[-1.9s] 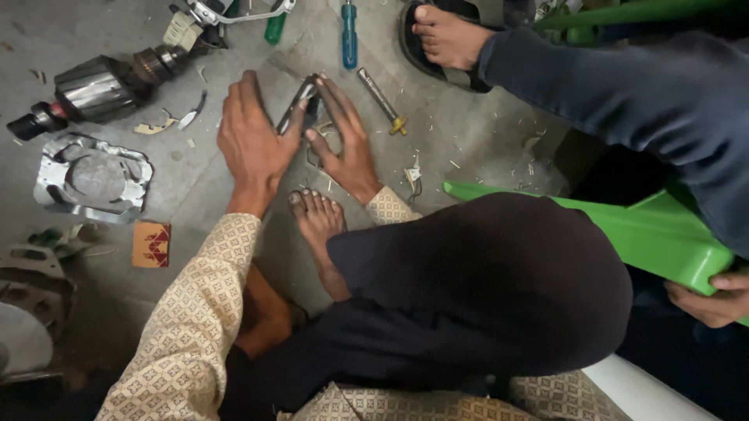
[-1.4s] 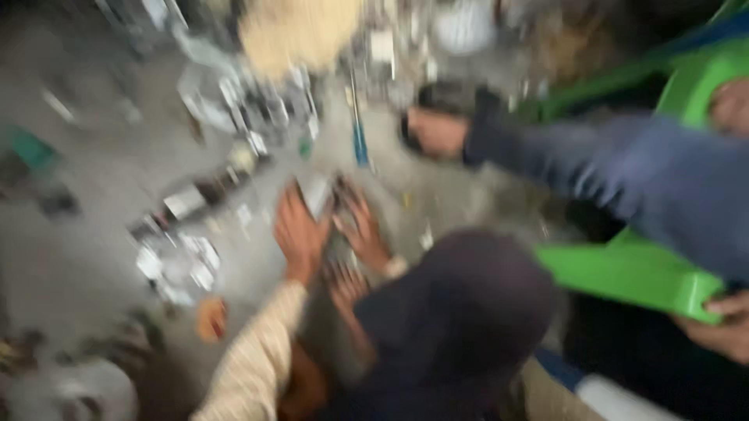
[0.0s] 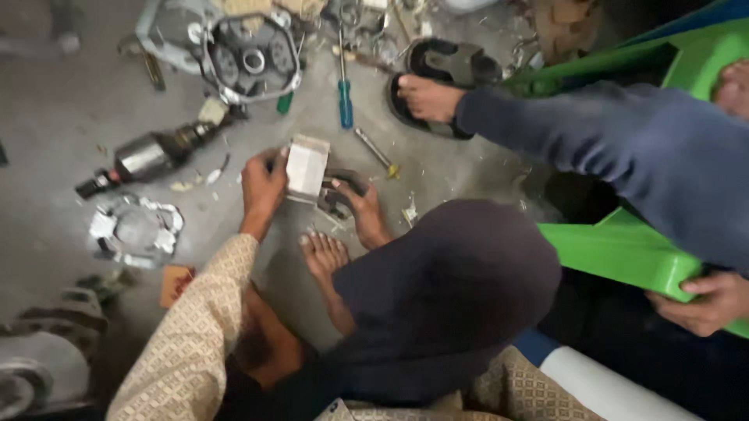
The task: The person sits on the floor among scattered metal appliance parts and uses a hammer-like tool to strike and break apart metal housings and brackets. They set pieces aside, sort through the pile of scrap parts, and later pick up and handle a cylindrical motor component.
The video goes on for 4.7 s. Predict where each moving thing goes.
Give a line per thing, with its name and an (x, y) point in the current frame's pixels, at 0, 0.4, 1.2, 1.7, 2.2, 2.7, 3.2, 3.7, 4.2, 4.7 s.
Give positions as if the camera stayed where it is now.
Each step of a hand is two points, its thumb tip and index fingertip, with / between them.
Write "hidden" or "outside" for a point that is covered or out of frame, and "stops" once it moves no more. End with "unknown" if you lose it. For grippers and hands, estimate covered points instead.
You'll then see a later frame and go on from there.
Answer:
laminated steel stator block: (307, 168) (301, 171) (298, 172) (310, 171) (312, 179) (311, 184) (310, 185) (311, 190) (310, 183) (307, 180)
left hand: (286, 148)/(283, 154) (288, 160)/(284, 164) (294, 160)/(294, 168) (298, 156)/(291, 150) (280, 146)/(276, 144) (284, 149)/(282, 146) (282, 147)/(275, 143) (287, 149)/(280, 142) (283, 153)/(277, 149) (283, 158)/(276, 153)
right hand: (332, 171)/(328, 158) (331, 194)/(325, 180) (369, 157)/(362, 153) (378, 121)/(362, 110) (605, 229)/(574, 249) (623, 223)/(585, 245) (617, 226)/(581, 250) (620, 226)/(592, 255) (619, 226)/(585, 251) (619, 228)/(585, 254)

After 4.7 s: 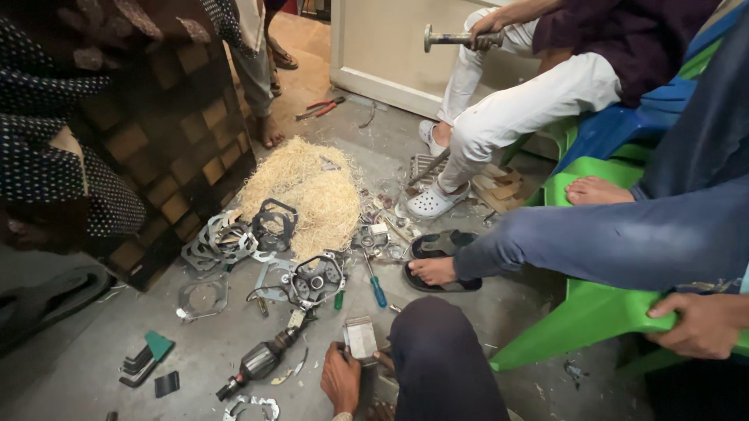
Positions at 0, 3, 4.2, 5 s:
laminated steel stator block: (360, 339) (355, 338) (355, 338) (334, 346)
left hand: (347, 347)/(342, 346) (213, 253)/(244, 257) (201, 259)/(204, 271) (222, 301)/(222, 309)
right hand: (633, 310)/(627, 346) (277, 229)/(280, 205) (308, 232)/(314, 221) (346, 381)/(317, 330)

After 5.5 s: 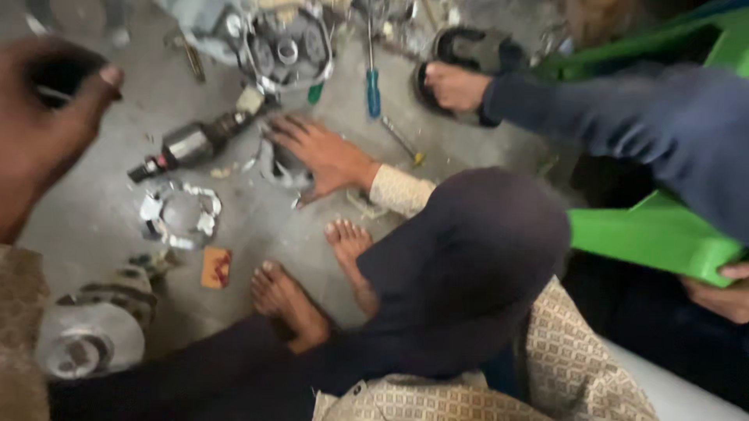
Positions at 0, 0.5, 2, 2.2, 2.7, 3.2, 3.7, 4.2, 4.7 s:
laminated steel stator block: (284, 158) (282, 150) (328, 162) (333, 162) (331, 162) (325, 157) (325, 153) (339, 147) (334, 148)
small silver metal cover: hidden hidden (341, 154) (392, 101) (377, 92) (366, 122) stops
left hand: (111, 78)/(103, 81) (124, 91)/(121, 99) (355, 186)/(320, 121) (355, 188)/(321, 124) (341, 194)/(326, 116) (282, 128)/(281, 140) (314, 151)/(316, 158) (371, 156)/(343, 153) (347, 153)/(337, 155)
right hand: (292, 207)/(253, 118) (312, 181)/(282, 156) (331, 126)/(335, 123) (388, 75)/(393, 72) (387, 79)/(392, 67) (331, 146)/(335, 141) (344, 135)/(336, 137) (374, 126)/(363, 144) (362, 130)/(347, 132)

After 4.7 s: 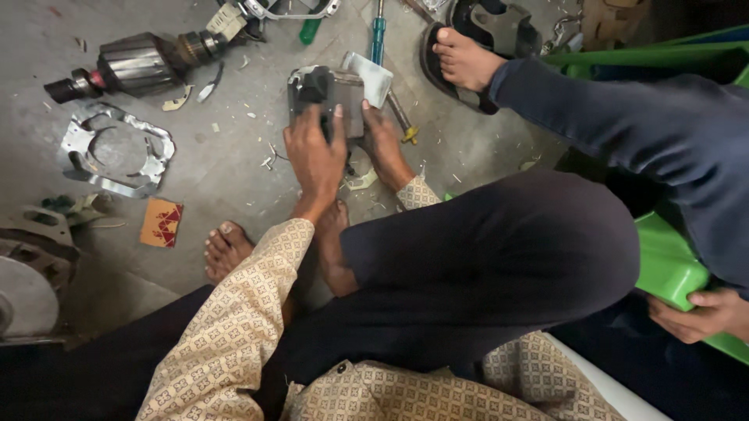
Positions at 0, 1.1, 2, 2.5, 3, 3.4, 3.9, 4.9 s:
laminated steel stator block: (325, 103) (300, 98) (299, 99) (299, 98) (297, 98) (297, 98) (304, 96) (310, 94)
small silver metal cover: (370, 78) (370, 78) (366, 87) (365, 91) (363, 91) (388, 73) (359, 89) (354, 84)
left hand: (337, 111)/(324, 111) (286, 66)/(269, 83) (272, 60)/(263, 79) (272, 60)/(263, 77) (240, 51)/(254, 82) (225, 55)/(264, 82) (244, 49)/(260, 70) (260, 52)/(258, 50)
right hand: (360, 87)/(339, 87) (386, 122)/(398, 86) (365, 101)/(388, 59) (357, 104)/(387, 69) (357, 102)/(383, 82) (385, 76)/(397, 75) (371, 90)/(384, 88) (387, 114)/(399, 103)

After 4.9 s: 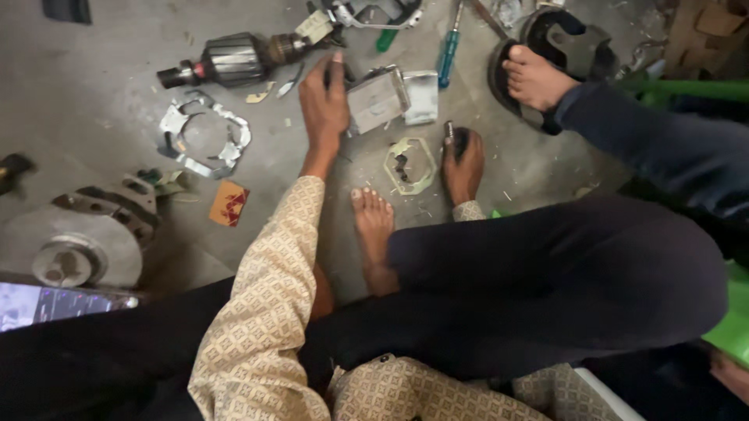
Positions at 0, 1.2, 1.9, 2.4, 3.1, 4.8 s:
laminated steel stator block: (377, 99) (366, 101) (369, 101) (370, 99) (366, 103) (362, 104)
metal rod tool with yellow end: (449, 138) (421, 128) (426, 128) (420, 120) (435, 154) (456, 134)
cylindrical motor rotor: (235, 60) (235, 60) (235, 60) (235, 60) (235, 60) (211, 13)
left hand: (338, 56)/(334, 54) (328, 60)/(328, 63) (331, 58)/(331, 56) (332, 56)/(331, 55) (340, 66)/(336, 82) (220, 35)/outside
right hand: (448, 125)/(461, 116) (410, 135)/(416, 121) (432, 140)/(432, 118) (437, 128)/(436, 108) (424, 159)/(445, 130) (410, 163)/(430, 135)

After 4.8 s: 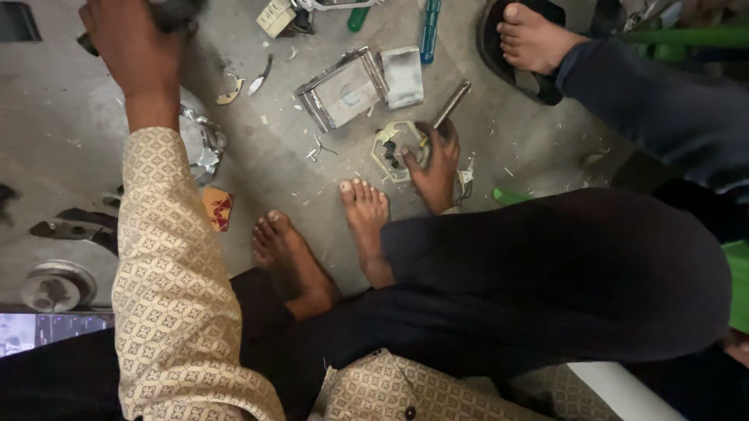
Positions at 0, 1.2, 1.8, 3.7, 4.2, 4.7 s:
laminated steel stator block: (343, 90) (340, 92) (344, 94) (359, 116) stops
cylindrical motor rotor: (170, 12) (200, 35) (205, 49) stops
left hand: (185, 34)/outside (229, 62)/(167, 11) (232, 73)/(178, 27) (229, 77)/(170, 37) (245, 68)/(181, 21) (32, 17)/(170, 24)
right hand: (400, 147)/(419, 116) (335, 154)/(352, 67) (336, 133)/(352, 67) unknown

